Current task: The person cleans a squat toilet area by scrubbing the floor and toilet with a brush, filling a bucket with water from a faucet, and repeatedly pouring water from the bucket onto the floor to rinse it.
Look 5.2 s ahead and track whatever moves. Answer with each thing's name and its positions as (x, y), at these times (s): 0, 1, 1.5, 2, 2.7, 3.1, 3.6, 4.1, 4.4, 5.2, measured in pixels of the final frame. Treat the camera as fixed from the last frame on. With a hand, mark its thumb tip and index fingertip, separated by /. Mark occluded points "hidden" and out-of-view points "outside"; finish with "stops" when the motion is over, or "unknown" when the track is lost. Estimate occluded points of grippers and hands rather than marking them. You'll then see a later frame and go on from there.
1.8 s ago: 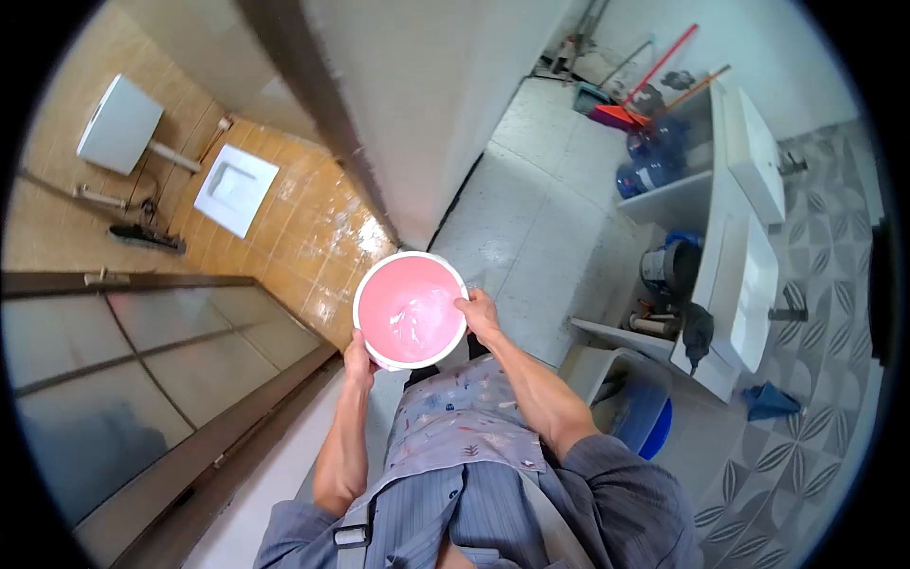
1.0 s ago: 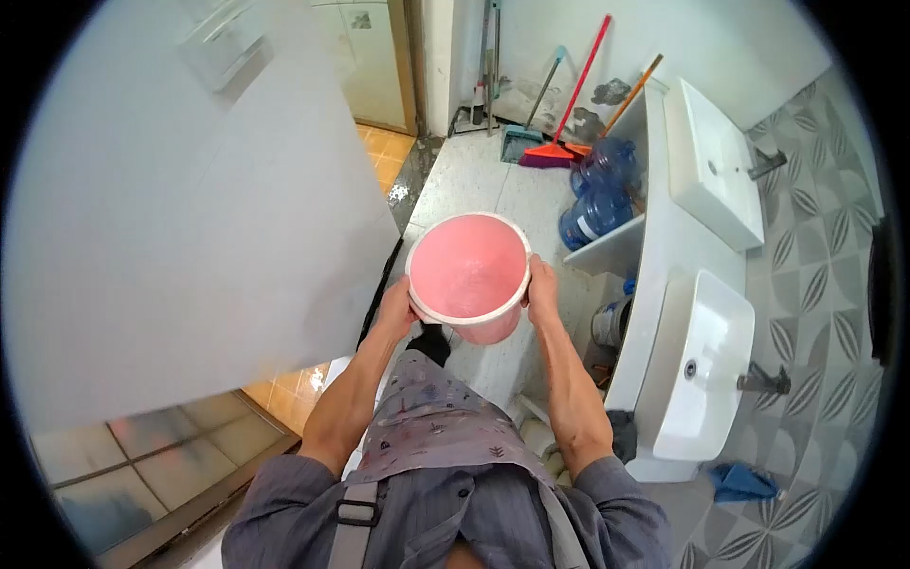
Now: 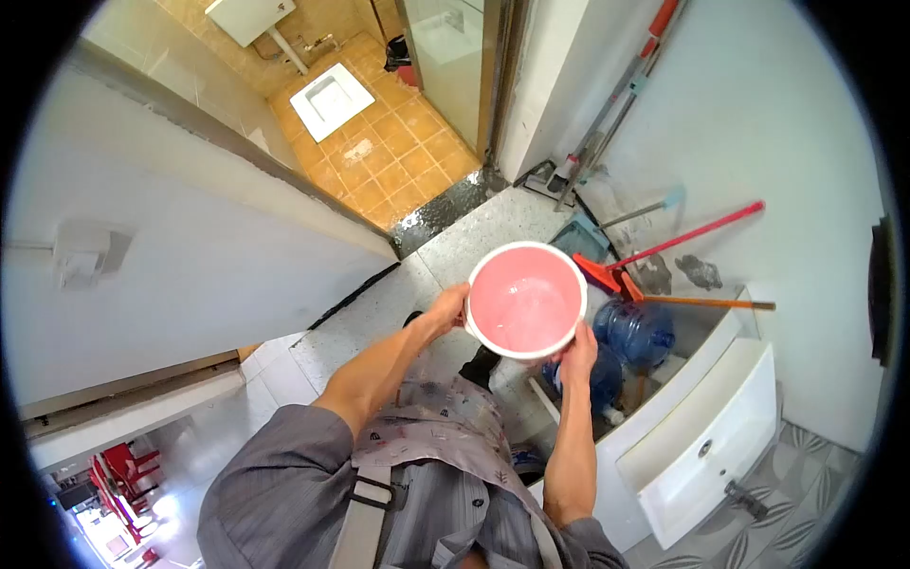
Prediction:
pink plastic bucket with white rim: (526, 300) (466, 199) (452, 198) (502, 284) (489, 254) (489, 269) (486, 263) (482, 259) (504, 263) (509, 253)
left hand: (469, 286)/(480, 295) (430, 208)/(439, 211) (391, 202)/(400, 215) (447, 276)/(455, 292) (429, 247)/(438, 259) (473, 276)/(456, 258) (508, 305)/(498, 296) (504, 278)/(492, 275) (518, 272)/(504, 267) (483, 214)/(474, 228)
right hand: (584, 319)/(569, 321) (474, 159)/(475, 167) (496, 219)/(499, 222) (546, 296)/(547, 302) (544, 260)/(540, 270) (535, 266)/(528, 274) (531, 275)/(522, 277) (547, 265)/(545, 262) (585, 309)/(582, 317) (570, 274)/(566, 283)

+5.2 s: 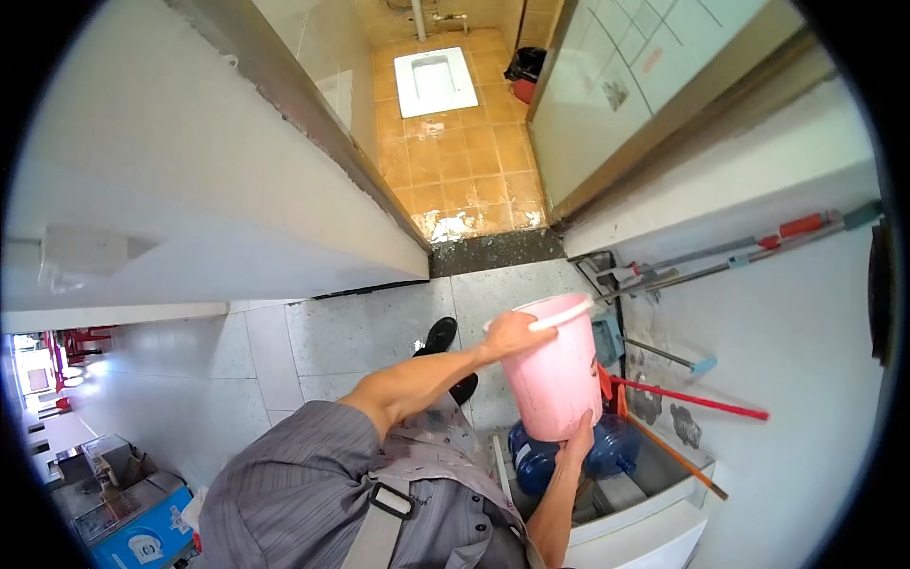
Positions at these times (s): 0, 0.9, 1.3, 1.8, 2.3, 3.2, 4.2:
pink plastic bucket with white rim: (552, 368) (533, 300) (565, 383) (592, 393) (535, 240) (556, 340) (500, 364)
left hand: (553, 333)/(535, 332) (558, 316)/(532, 314) (581, 399)/(560, 386) (587, 365)/(568, 362) (462, 217)/(465, 233) (554, 357)/(537, 354) (497, 423)/(492, 418)
right hand: (591, 410)/(582, 408) (574, 367)/(561, 356) (593, 456)/(575, 434) (624, 446)/(615, 425) (632, 277)/(609, 263) (556, 433)/(554, 430) (536, 393)/(519, 404)

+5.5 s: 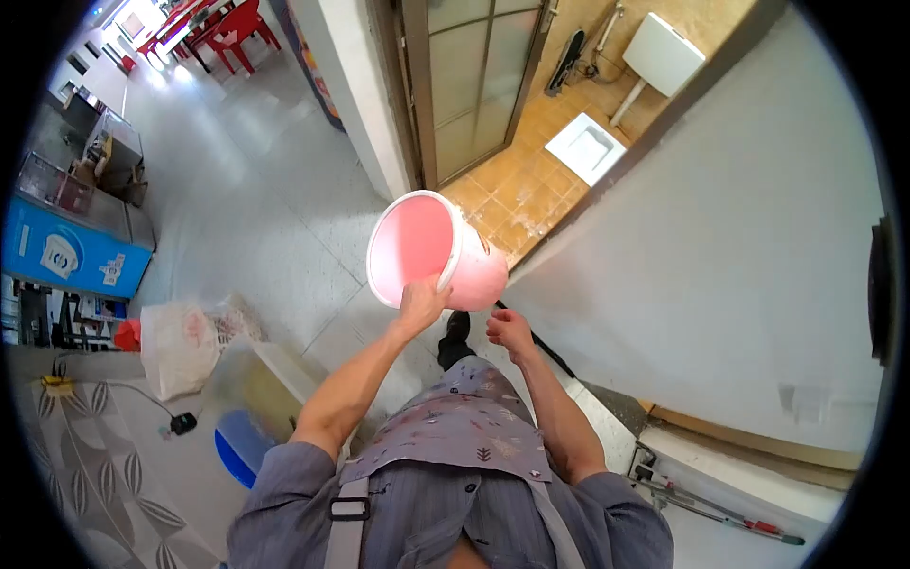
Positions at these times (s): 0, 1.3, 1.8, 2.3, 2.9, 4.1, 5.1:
pink plastic bucket with white rim: (435, 255) (583, 88) (605, 71) (607, 55) (602, 42) (604, 43) (613, 46)
left hand: (452, 287)/(442, 284) (533, 61)/(542, 76) (582, 58)/(581, 66) (601, 51)/(597, 57) (601, 42)/(595, 44) (595, 41)/(594, 45) (611, 43)/(606, 44)
right hand: (489, 320)/(490, 314) (553, 186)/(553, 192) (595, 143)/(595, 148) (647, 137)/(647, 143) (641, 41)/(643, 48) (655, 62)/(656, 60) (669, 147)/(670, 153)

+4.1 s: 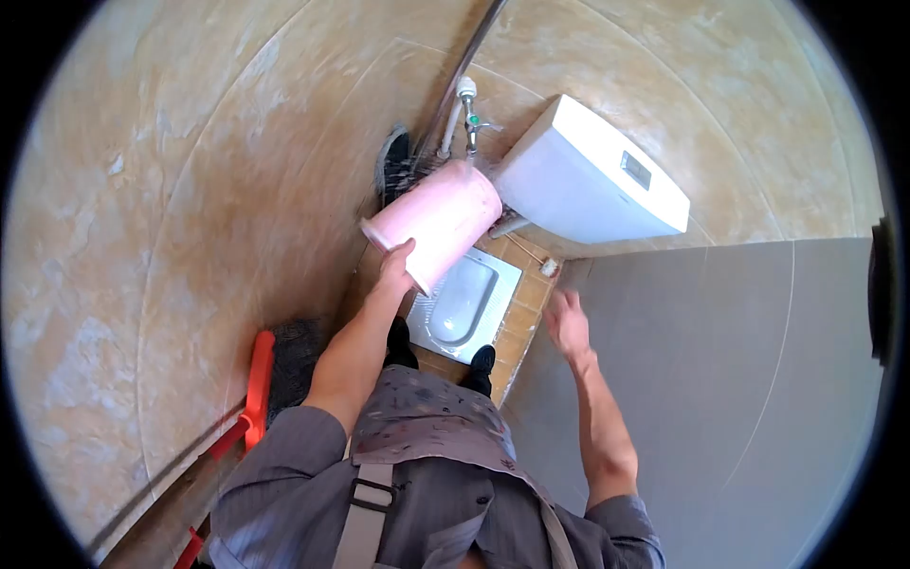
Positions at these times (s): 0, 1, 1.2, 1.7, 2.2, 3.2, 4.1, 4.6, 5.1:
pink plastic bucket with white rim: (435, 223) (454, 253) (445, 235) (470, 210) (468, 198) (458, 207) (445, 278) (492, 400) (484, 471)
left hand: (413, 239)/(416, 238) (444, 258)/(436, 251) (456, 265)/(454, 256) (459, 262)/(460, 259) (457, 254)/(457, 250) (444, 263)/(442, 264) (440, 342)/(442, 338) (459, 456)/(472, 445) (374, 506)/(366, 502)
right hand: (549, 312)/(555, 294) (553, 427)/(557, 422) (537, 445)/(537, 442) (527, 453)/(527, 449) (529, 453)/(530, 450) (495, 179)/(505, 163) (472, 324)/(474, 334) (509, 434)/(501, 435) (491, 497)/(484, 497)

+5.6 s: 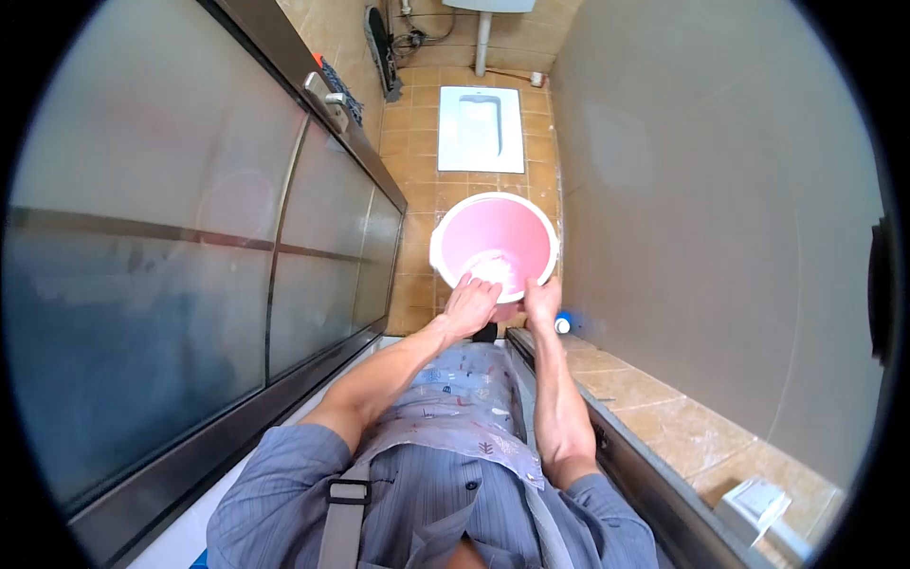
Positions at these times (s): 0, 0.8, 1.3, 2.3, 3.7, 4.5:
pink plastic bucket with white rim: (493, 252) (473, 414) (471, 504) (453, 397) (438, 452) (546, 283)
left hand: (493, 310)/(497, 289) (477, 413)/(466, 406) (488, 487)/(474, 475) (468, 375)/(456, 367) (430, 456)/(431, 453) (443, 324)/(441, 321)
right hand: (532, 276)/(533, 279) (500, 454)/(499, 455) (456, 539)/(451, 541) (419, 530)/(416, 528) (452, 473)/(445, 466) (548, 313)/(544, 312)

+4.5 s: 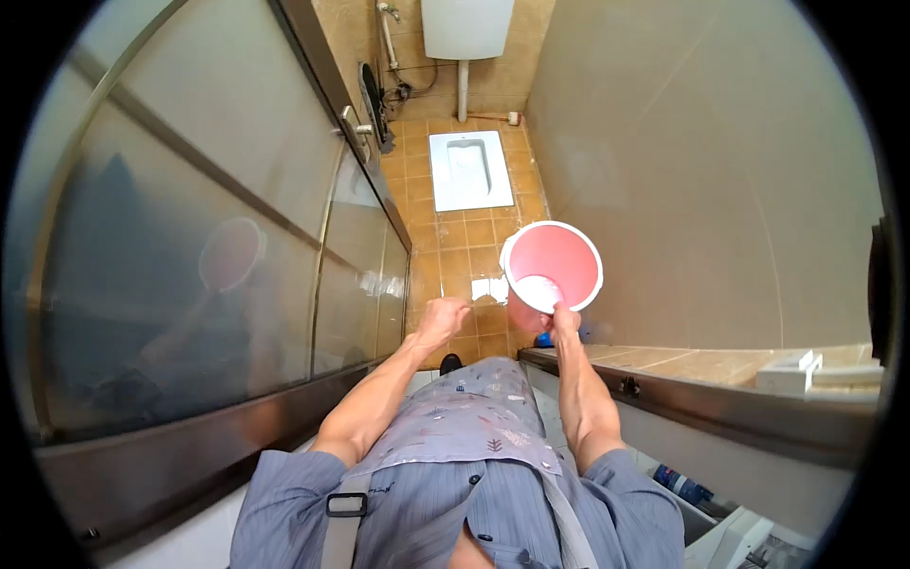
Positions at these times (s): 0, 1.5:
pink plastic bucket with white rim: (550, 272) (530, 152)
left hand: (468, 313)/(466, 312) (443, 230)/(441, 243)
right hand: (557, 302)/(552, 304) (519, 225)/(518, 228)

